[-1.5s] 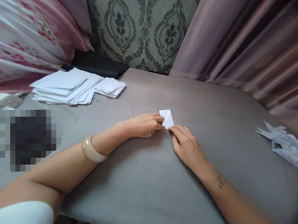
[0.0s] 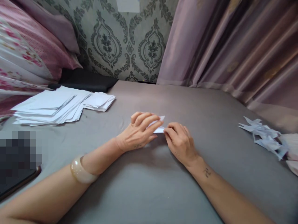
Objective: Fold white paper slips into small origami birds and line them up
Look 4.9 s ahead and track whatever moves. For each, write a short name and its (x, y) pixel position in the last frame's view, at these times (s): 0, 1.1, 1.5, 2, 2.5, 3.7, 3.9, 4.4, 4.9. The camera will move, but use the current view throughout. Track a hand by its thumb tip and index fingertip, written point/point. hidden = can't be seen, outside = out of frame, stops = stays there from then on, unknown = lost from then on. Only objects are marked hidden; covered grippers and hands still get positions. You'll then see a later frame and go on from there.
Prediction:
left hand: (157, 135)/(162, 124) (159, 134)/(155, 136) (159, 134)/(156, 135) (160, 138)/(155, 134) (149, 130)/(154, 131) (156, 140)/(161, 139) (158, 143)/(163, 139) (162, 146)/(164, 140) (161, 141)/(157, 137)
right hand: (168, 131)/(164, 132) (168, 136)/(168, 139) (172, 137)/(170, 138) (170, 142)/(161, 142) (169, 142)/(159, 138) (175, 138)/(172, 142) (176, 137)/(172, 142) (174, 135)/(168, 132) (168, 135)/(166, 136)

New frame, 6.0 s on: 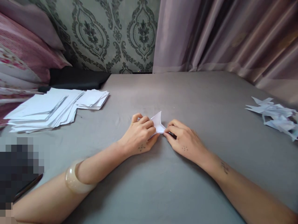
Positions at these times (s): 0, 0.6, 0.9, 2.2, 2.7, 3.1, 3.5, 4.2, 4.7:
left hand: (158, 133)/(153, 136) (158, 130)/(155, 132) (158, 130)/(155, 131) (157, 131)/(156, 133) (157, 137)/(157, 138) (161, 141)/(164, 136) (162, 142)/(168, 136) (154, 124)/(154, 111) (156, 130)/(157, 131)
right hand: (167, 133)/(166, 135) (169, 131)/(168, 133) (174, 130)/(169, 130) (167, 135)/(161, 138) (173, 130)/(168, 125) (176, 126)/(173, 123) (174, 127)/(171, 124) (169, 128)/(164, 128) (170, 132)/(169, 134)

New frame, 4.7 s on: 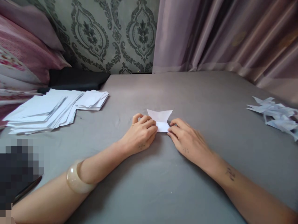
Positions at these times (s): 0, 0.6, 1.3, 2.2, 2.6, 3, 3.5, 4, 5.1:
white origami paper: (160, 121) (162, 119) (164, 121) (161, 118) (163, 119) (165, 121) (166, 122) (166, 123) (163, 116)
left hand: (156, 131)/(157, 132) (161, 126)/(159, 127) (159, 125)/(163, 120) (153, 122)/(152, 120) (156, 123)/(160, 120) (156, 131)/(165, 131) (154, 132)/(167, 133) (155, 135)/(171, 135) (157, 118)/(157, 119)
right hand: (170, 133)/(169, 134) (172, 131)/(172, 135) (178, 128)/(173, 129) (170, 135)/(159, 132) (170, 136)/(159, 133) (175, 140)/(166, 145) (181, 124)/(176, 124) (179, 124)/(175, 123) (177, 117)/(169, 117)

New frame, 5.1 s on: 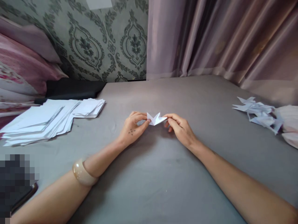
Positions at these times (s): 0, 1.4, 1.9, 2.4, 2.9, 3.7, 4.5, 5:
white origami paper: (156, 119) (154, 126) (155, 125) (156, 132) (154, 134) (158, 135) (159, 124) (157, 125)
left hand: (150, 121)/(151, 122) (152, 126)/(152, 122) (152, 126)/(152, 125) (155, 128)/(154, 129) (156, 128)/(153, 130) (158, 132)/(154, 131) (157, 129)/(153, 130) (156, 130)/(156, 128)
right hand: (168, 119)/(162, 119) (161, 125)/(158, 123) (159, 126)/(158, 125) (160, 126)/(157, 127) (158, 130)/(155, 129) (161, 124)/(160, 121) (159, 126)/(160, 122) (158, 130)/(163, 126)

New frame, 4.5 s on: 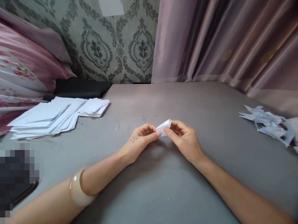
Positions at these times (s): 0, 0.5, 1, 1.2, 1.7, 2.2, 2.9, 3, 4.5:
white origami paper: (163, 128) (162, 129) (160, 129) (160, 130) (160, 131) (159, 139) (156, 140) (156, 141) (161, 132)
left hand: (162, 133)/(158, 133) (161, 134)/(161, 132) (161, 133)/(161, 132) (161, 133)/(161, 134) (160, 133)/(160, 132) (160, 134)/(159, 136) (160, 134)/(154, 129) (159, 133)/(153, 129) (161, 133)/(162, 138)
right hand: (164, 129)/(165, 126) (162, 133)/(168, 130) (165, 135)/(162, 134) (163, 135)/(162, 136) (162, 135)/(161, 134) (161, 135)/(162, 138) (160, 136)/(160, 133) (160, 136)/(159, 132) (162, 129)/(159, 135)

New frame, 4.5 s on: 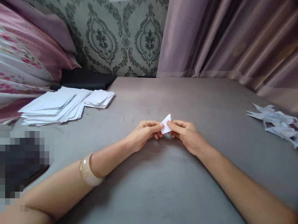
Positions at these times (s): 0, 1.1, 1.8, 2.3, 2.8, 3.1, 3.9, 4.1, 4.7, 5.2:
left hand: (167, 126)/(166, 131) (161, 126)/(162, 126) (158, 128)/(159, 128) (155, 129)/(160, 129) (160, 127)/(159, 129) (159, 128)/(160, 130) (155, 135)/(158, 135) (157, 135)/(159, 134) (157, 134)/(157, 136) (158, 126)/(160, 127)
right hand: (168, 122)/(164, 128) (165, 126)/(163, 126) (166, 130)/(165, 130) (172, 131)/(165, 130) (168, 130)/(167, 130) (170, 130)/(167, 133) (174, 136)/(167, 137) (172, 136)/(166, 135) (176, 137)/(169, 136) (173, 135)/(165, 134)

